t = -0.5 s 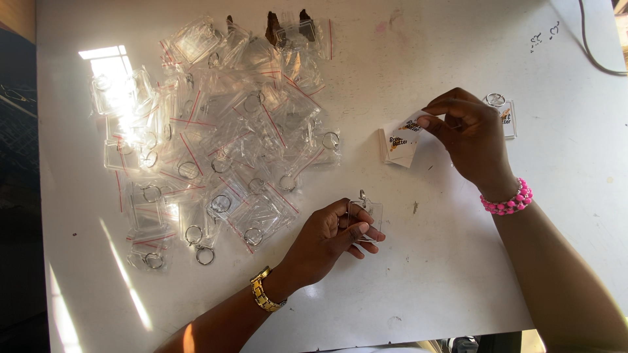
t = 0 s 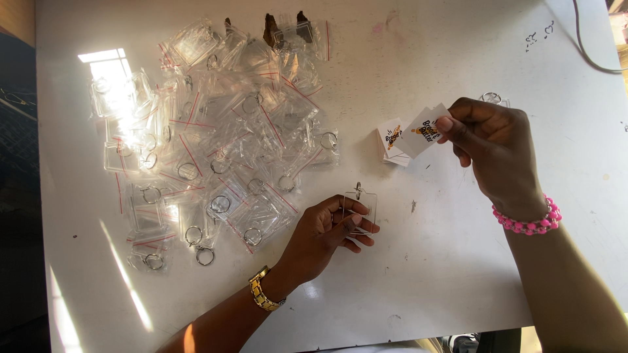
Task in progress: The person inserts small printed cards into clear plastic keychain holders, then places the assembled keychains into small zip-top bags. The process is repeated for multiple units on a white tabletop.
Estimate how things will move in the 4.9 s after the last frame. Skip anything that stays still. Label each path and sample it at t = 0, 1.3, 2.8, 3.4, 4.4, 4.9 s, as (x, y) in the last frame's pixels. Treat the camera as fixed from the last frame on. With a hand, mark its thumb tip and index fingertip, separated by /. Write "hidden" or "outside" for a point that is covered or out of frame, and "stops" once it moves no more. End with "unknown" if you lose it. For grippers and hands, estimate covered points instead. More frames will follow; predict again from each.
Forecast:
clear plastic keychain holder with ring: (359, 212) (355, 207) (330, 211) (349, 215) (356, 225) (359, 226)
small white printed logo card: (424, 131) (409, 186) (378, 207) (370, 204) (358, 227) (358, 228)
left hand: (358, 214)/(365, 215) (352, 209)/(363, 208) (340, 200)/(351, 188) (331, 197)/(367, 192) (340, 205)/(379, 212) (345, 209)/(380, 214)
right hand: (438, 116)/(440, 135) (423, 188)/(439, 188) (393, 204)/(397, 194) (389, 198)/(386, 199) (366, 221)/(366, 213) (367, 213)/(364, 207)

